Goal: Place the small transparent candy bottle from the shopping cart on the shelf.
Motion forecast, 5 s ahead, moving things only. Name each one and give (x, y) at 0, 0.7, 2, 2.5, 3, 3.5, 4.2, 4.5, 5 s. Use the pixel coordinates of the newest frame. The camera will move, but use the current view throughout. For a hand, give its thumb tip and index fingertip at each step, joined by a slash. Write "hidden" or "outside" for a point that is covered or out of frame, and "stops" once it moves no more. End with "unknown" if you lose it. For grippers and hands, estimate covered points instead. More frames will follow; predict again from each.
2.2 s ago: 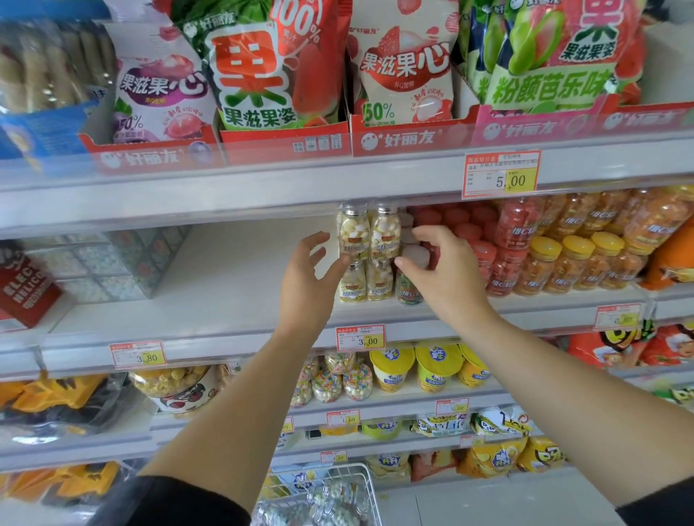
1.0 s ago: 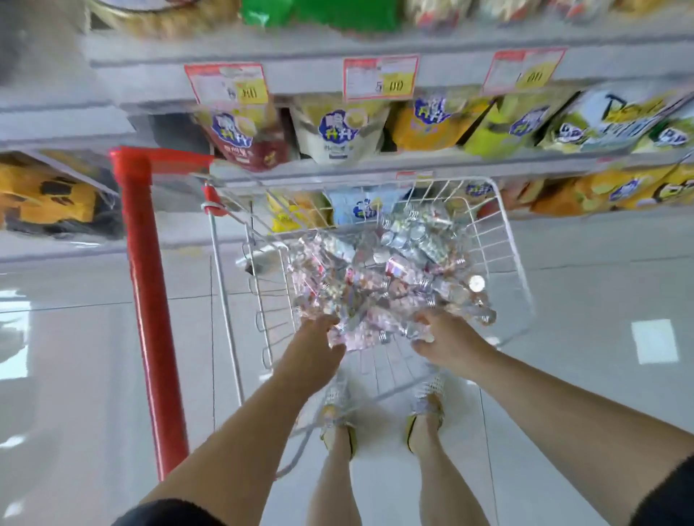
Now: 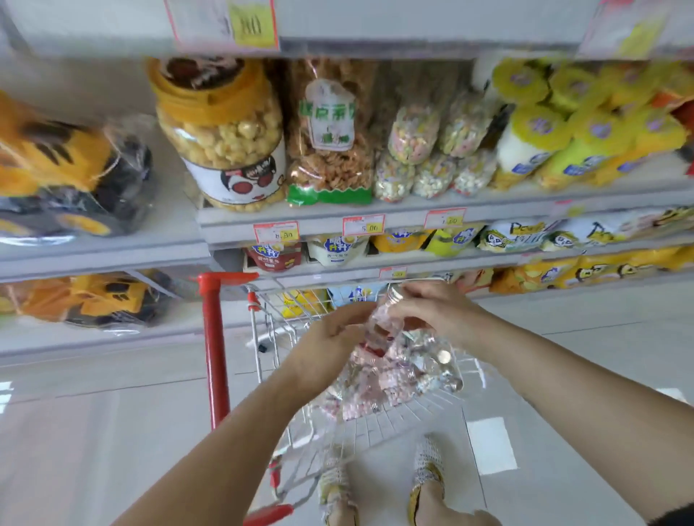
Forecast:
small clear bottle of pink candy: (383, 323) outside outside outside stops
small clear bottle of pink candy: hidden hidden hidden hidden hidden hidden (374, 315) (410, 229) outside
small clear bottle of pink candy: hidden hidden hidden hidden hidden hidden (428, 317) (541, 212) outside
left hand: (366, 338)/(379, 311) outside outside outside (351, 337)/(360, 321) (354, 381)/(369, 356) (387, 329)/(379, 328) (413, 231)/(431, 239) outside
right hand: (384, 315)/(403, 323) (627, 33)/outside (639, 11)/outside (638, 36)/outside (439, 338)/(434, 329) (403, 376)/(391, 362) (422, 327)/(415, 314) (544, 159)/(527, 190) outside

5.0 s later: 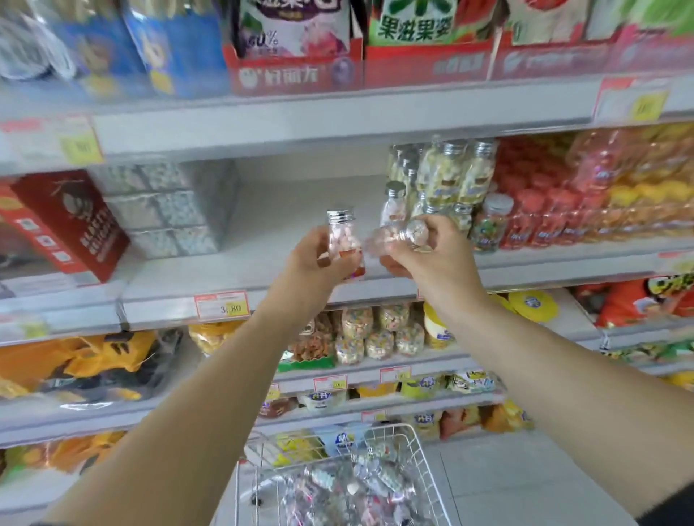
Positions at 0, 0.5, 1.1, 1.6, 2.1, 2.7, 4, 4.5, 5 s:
small clear bottle of pink candy: (394, 205) (394, 205) (394, 205) (394, 205) (394, 205) (393, 180) (391, 172) stops
small clear bottle of pink candy: (345, 244) (342, 218) (351, 210) (360, 195) (376, 184) (376, 182) (377, 169) (379, 167) (374, 183)
small clear bottle of pink candy: (396, 239) (392, 232) (391, 231) (394, 220) (388, 212) (388, 207) (383, 194) stops
left hand: (358, 258)/(353, 244) (356, 244)/(345, 222) (345, 248)/(354, 237) (356, 227)/(371, 211) (370, 209)/(388, 201) (384, 216)/(394, 194) (395, 214)/(382, 181) (378, 171)/(396, 150) (384, 177)/(396, 156)
right hand: (383, 247)/(405, 226) (375, 231)/(399, 219) (371, 271)/(382, 258) (353, 253)/(378, 249) (352, 246)/(371, 236) (353, 244)/(372, 229) (354, 243)/(372, 225) (349, 235)/(365, 202) (349, 236)/(368, 202)

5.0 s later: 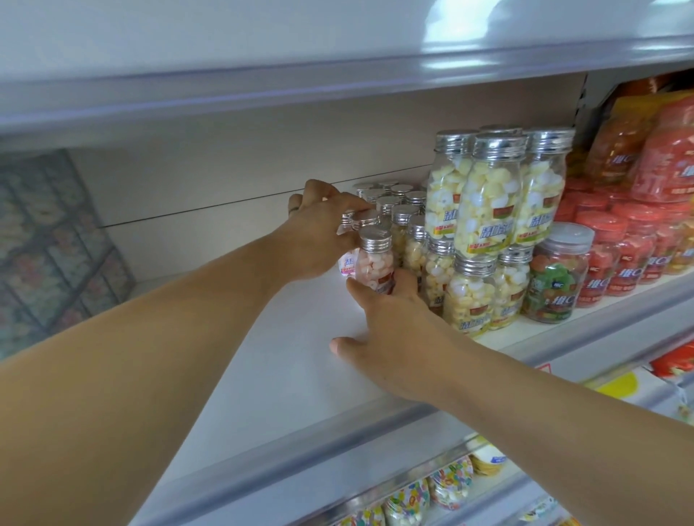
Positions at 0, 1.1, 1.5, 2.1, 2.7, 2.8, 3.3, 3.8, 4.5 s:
small clear bottle of pink candy: (368, 221) (351, 207) (344, 201) (344, 216) (345, 213) stops
small clear bottle of pink candy: (348, 244) (337, 205) stops
small clear bottle of pink candy: (375, 260) (350, 237) (350, 237) (360, 235) stops
left hand: (360, 235)/(370, 204) (329, 215)/(338, 190) (327, 236)/(325, 224) (327, 247)/(333, 237) (344, 247)/(340, 228) (342, 248)/(339, 226) (342, 216)/(338, 194) (342, 207)/(345, 188) (340, 209)/(337, 184)
right hand: (328, 336)/(345, 274) (302, 294)/(337, 245) (297, 306)/(333, 247) (303, 303)/(333, 253) (308, 301)/(341, 248) (308, 301)/(341, 248) (310, 301)/(342, 248) (311, 301)/(339, 254) (313, 299)/(339, 257)

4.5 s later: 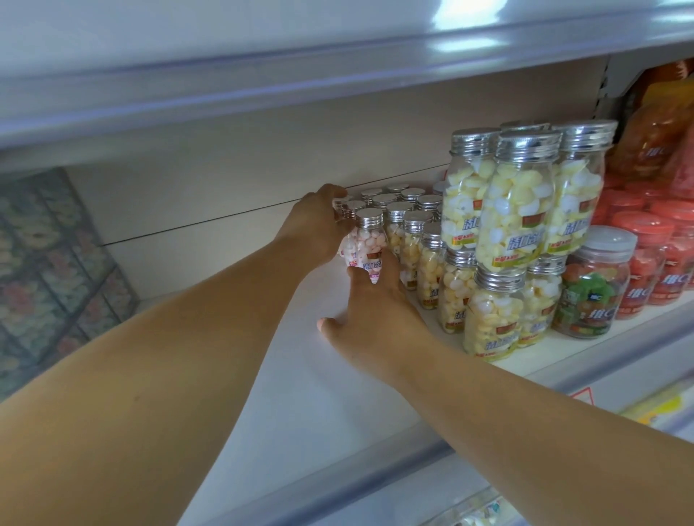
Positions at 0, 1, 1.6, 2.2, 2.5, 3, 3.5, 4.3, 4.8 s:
small clear bottle of pink candy: hidden hidden hidden hidden hidden outside outside outside (340, 309)
small clear bottle of pink candy: hidden hidden hidden hidden hidden outside outside outside (387, 319)
left hand: (348, 216)/(344, 190) (357, 245)/(352, 218) outside outside outside outside outside outside (362, 318)/(348, 317)
right hand: (322, 315)/(348, 268) (324, 321)/(351, 293) outside outside outside outside outside outside (374, 352)/(400, 320)

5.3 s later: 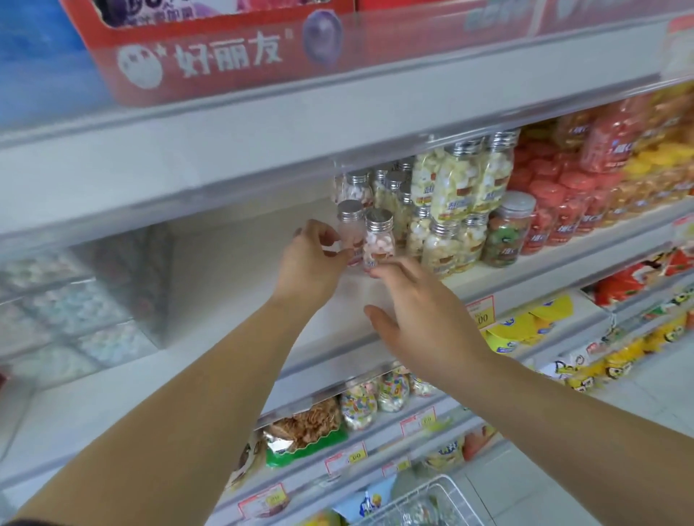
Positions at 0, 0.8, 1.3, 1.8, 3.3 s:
small clear bottle of pink candy: (350, 230) (363, 203) (367, 200) (367, 202) hidden
small clear bottle of pink candy: (378, 240) (382, 221) stops
left hand: (348, 251)/(335, 241) (363, 224)/(350, 220) (359, 224)/(355, 220) (352, 239)/(356, 228) outside
right hand: (365, 305)/(369, 266) (363, 287)/(376, 264) (361, 287)/(375, 258) (360, 290)/(365, 259) outside

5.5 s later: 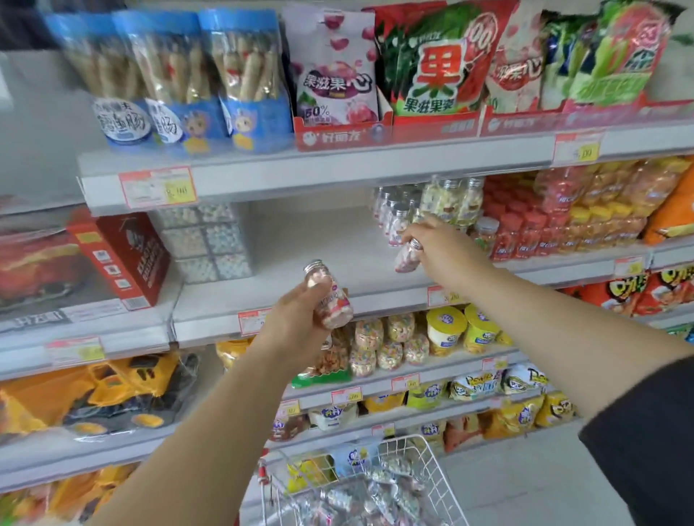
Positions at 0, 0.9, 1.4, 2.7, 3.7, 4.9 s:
small clear bottle of pink candy: (410, 253) (401, 237) (402, 230) (402, 230) hidden hidden
small clear bottle of pink candy: (329, 295) (368, 245) (404, 247) (411, 248) hidden hidden
small clear bottle of pink candy: hidden hidden hidden hidden outside (396, 524)
left hand: (323, 280)/(333, 281) (379, 247)/(366, 236) (411, 258)/(397, 235) (380, 368)/(392, 355) outside outside/(385, 507)
right hand: (429, 261)/(404, 245) (428, 274)/(407, 258) (442, 293)/(435, 284) (438, 400)/(429, 398) outside (388, 515)/(390, 521)

